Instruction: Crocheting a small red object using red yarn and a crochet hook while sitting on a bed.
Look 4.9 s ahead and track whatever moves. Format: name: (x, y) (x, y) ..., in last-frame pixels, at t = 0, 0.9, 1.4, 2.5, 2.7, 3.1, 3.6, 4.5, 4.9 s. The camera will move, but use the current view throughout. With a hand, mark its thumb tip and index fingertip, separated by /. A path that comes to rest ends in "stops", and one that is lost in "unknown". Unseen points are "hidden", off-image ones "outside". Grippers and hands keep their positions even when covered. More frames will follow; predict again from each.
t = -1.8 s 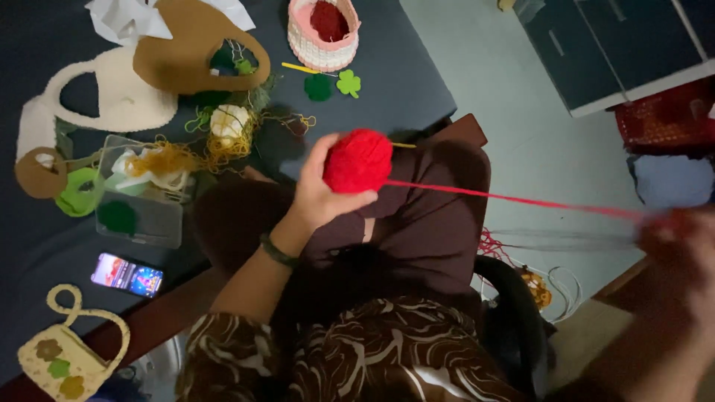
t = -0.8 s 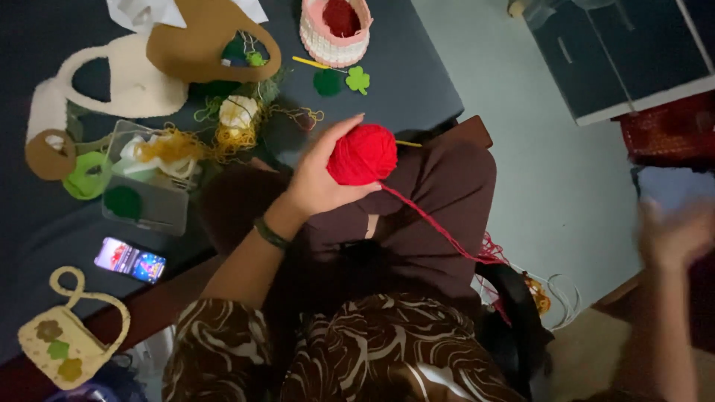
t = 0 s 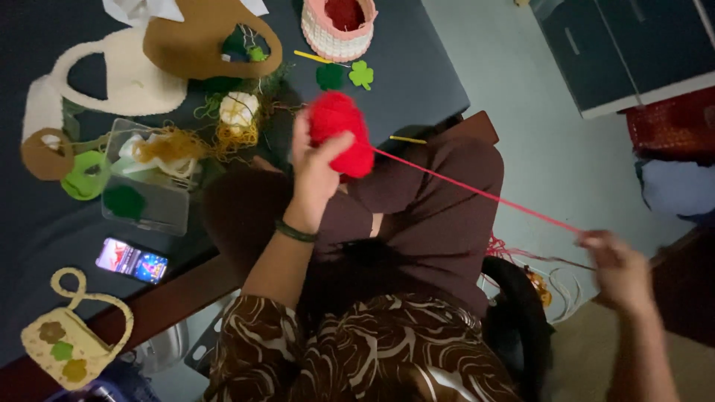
large red yarn skein: (341, 134) (421, 204) (324, 101) (321, 89) stops
small red yarn bundle: hidden (348, 174) (348, 174) hidden hidden hidden (352, 129) (347, 165) (336, 199)
left hand: (346, 135)/(327, 106) (420, 225)/(416, 182) (328, 123)/(314, 85) (341, 172)/(341, 177) (342, 170)/(342, 176) (348, 166)/(347, 175) (341, 134)/(343, 125) (341, 169)/(339, 157) (335, 206)/(336, 196)
right hand: (595, 251)/(578, 247) (646, 246)/(655, 242) (477, 153)/(485, 148) (397, 138)/(405, 139) (395, 140)/(404, 140) (392, 137)/(399, 140) (367, 138)/(359, 122) (353, 171)/(343, 183) (346, 194)/(341, 197)

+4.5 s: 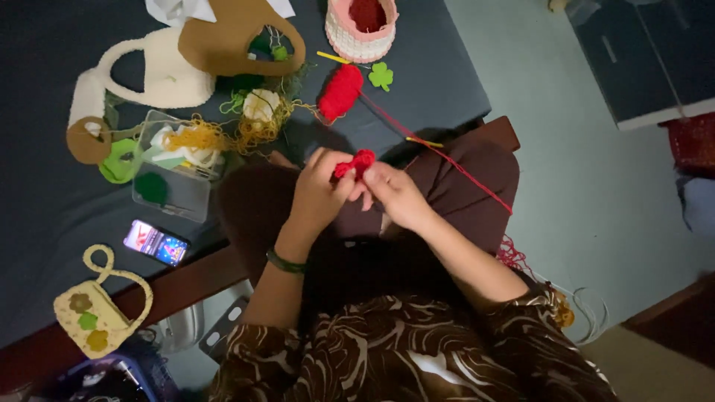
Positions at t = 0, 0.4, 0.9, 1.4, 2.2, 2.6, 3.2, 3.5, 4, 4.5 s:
small red yarn bundle: (355, 165) (344, 198) (363, 216) (357, 236) (355, 227) (345, 206) (358, 238) (362, 236) (367, 237) (397, 271)
small red crocheted piece: hidden hidden hidden hidden hidden (387, 155) (387, 155) (387, 155) (387, 155) (379, 180)
left hand: (352, 169)/(351, 158) (344, 205)/(346, 195) (361, 225)/(360, 208) (349, 232)/(356, 223) (346, 228)/(350, 218) (338, 221)/(343, 210) (349, 240)/(353, 231) (349, 238)/(353, 231) (366, 249)/(362, 240) (393, 280)/(394, 271)
right hand: (363, 171)/(354, 183) (356, 194)/(351, 197) (362, 188)/(356, 183) (378, 198)/(366, 198) (370, 224)/(363, 230) (358, 241)/(353, 247) (367, 212)/(359, 216) (364, 218)/(364, 223) (378, 223)/(368, 227) (352, 172)/(367, 154)

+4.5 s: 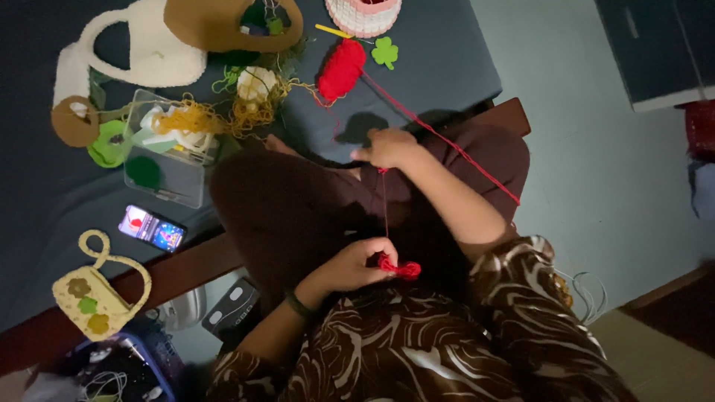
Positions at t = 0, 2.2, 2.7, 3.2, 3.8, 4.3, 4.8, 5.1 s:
small red yarn bundle: (399, 268) hidden (104, 255) (260, 155) (319, 140) (347, 168) (351, 204) (332, 206)
yellow-handled crochet hook: hidden hidden (482, 24) (398, 106) (385, 124) stops
small red crocheted piece: (382, 170) hidden (515, 77) (368, 137) (363, 186) stops
left hand: (394, 275)/(396, 265) (61, 281)/(70, 279) (88, 267)/(106, 246) (257, 166)/(250, 149) (309, 149)/(299, 130) (336, 170)/(336, 162) (343, 220)/(341, 208) (320, 213)/(315, 199)

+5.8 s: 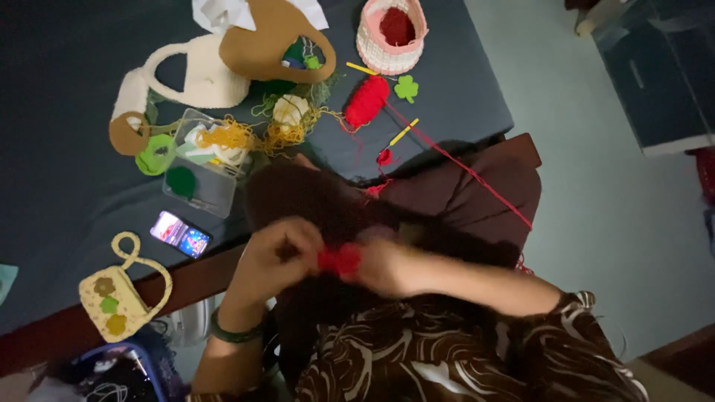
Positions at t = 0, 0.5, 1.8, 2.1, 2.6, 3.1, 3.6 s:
small red yarn bundle: (338, 260) (334, 240) (343, 236) (346, 212) (360, 148) (335, 134) (332, 142)
left hand: (321, 266)/(313, 262) (324, 262)/(323, 260) (326, 251)/(319, 249) (333, 223)/(327, 221) (347, 157)/(342, 157) (334, 148)/(323, 120) (331, 158)/(326, 138)
right hand: (350, 263)/(338, 265) (352, 282)/(337, 284) (360, 274)/(356, 272) (356, 240)/(362, 247) (372, 174)/(364, 175) (410, 153)/(407, 149) (394, 158)/(394, 160)

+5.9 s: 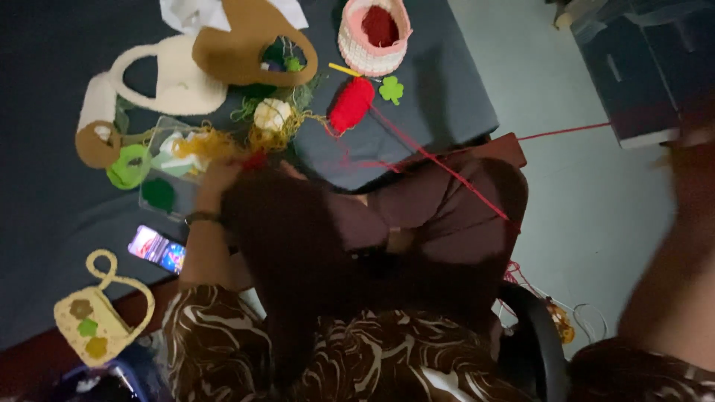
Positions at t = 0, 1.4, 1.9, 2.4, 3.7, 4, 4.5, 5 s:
small red yarn bundle: (252, 162) (292, 168) hidden hidden hidden hidden hidden hidden
yellow-handled crochet hook: hidden (460, 129) (432, 174) (412, 205) (436, 201) (430, 199) (426, 194) (439, 188)
small red crocheted piece: hidden (472, 86) (433, 138) (400, 201) (420, 215) (412, 209) (411, 202) (414, 202)
left hand: (243, 167)/(246, 160) (265, 168)/(273, 167) (272, 141)/(267, 135) (388, 195)/(398, 179) (386, 215)/(377, 205) (416, 214)/(410, 168) (416, 190)/(423, 159) (411, 191)/(403, 159)
right hand: outside/(704, 75) (443, 127)/(436, 113) (410, 177)/(404, 158) (406, 214)/(412, 171) (440, 207)/(419, 187) (437, 205)/(419, 184) (431, 196)/(413, 178) (434, 194)/(438, 174)

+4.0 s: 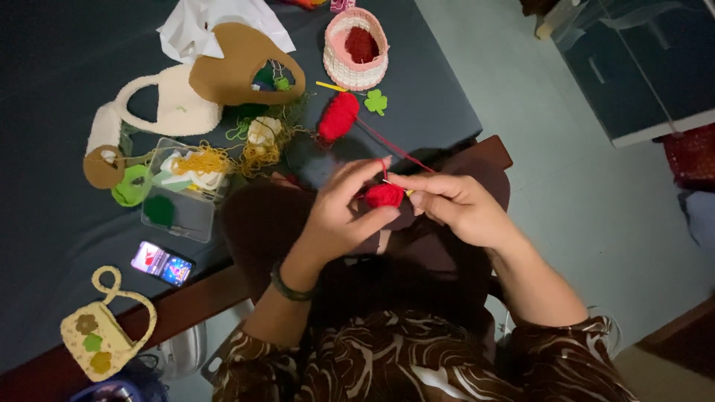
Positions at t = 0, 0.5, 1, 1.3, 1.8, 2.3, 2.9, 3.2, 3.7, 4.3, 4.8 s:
yellow-handled crochet hook: (408, 192) (405, 189) (416, 182) (417, 186) (417, 183) (425, 192) (426, 206) (420, 204) (414, 183) (429, 189) (430, 195)
left hand: (393, 205)/(384, 162) (392, 183)/(395, 152) (388, 184)/(378, 155) (396, 185)/(392, 178) (384, 191)/(367, 141) (384, 197)/(387, 161) (398, 203)/(401, 149) (399, 199)/(408, 150) (400, 183)/(384, 134) (399, 196)/(391, 141) (397, 198)/(402, 147)
right hand: (415, 198)/(396, 178) (411, 191)/(393, 175) (413, 188)/(414, 169) (415, 189)/(410, 180) (422, 188)/(415, 183) (436, 195)/(425, 192) (433, 208)/(413, 187) (428, 205)/(408, 190) (417, 192)/(415, 171) (435, 196)/(426, 188) (443, 202)/(431, 195)

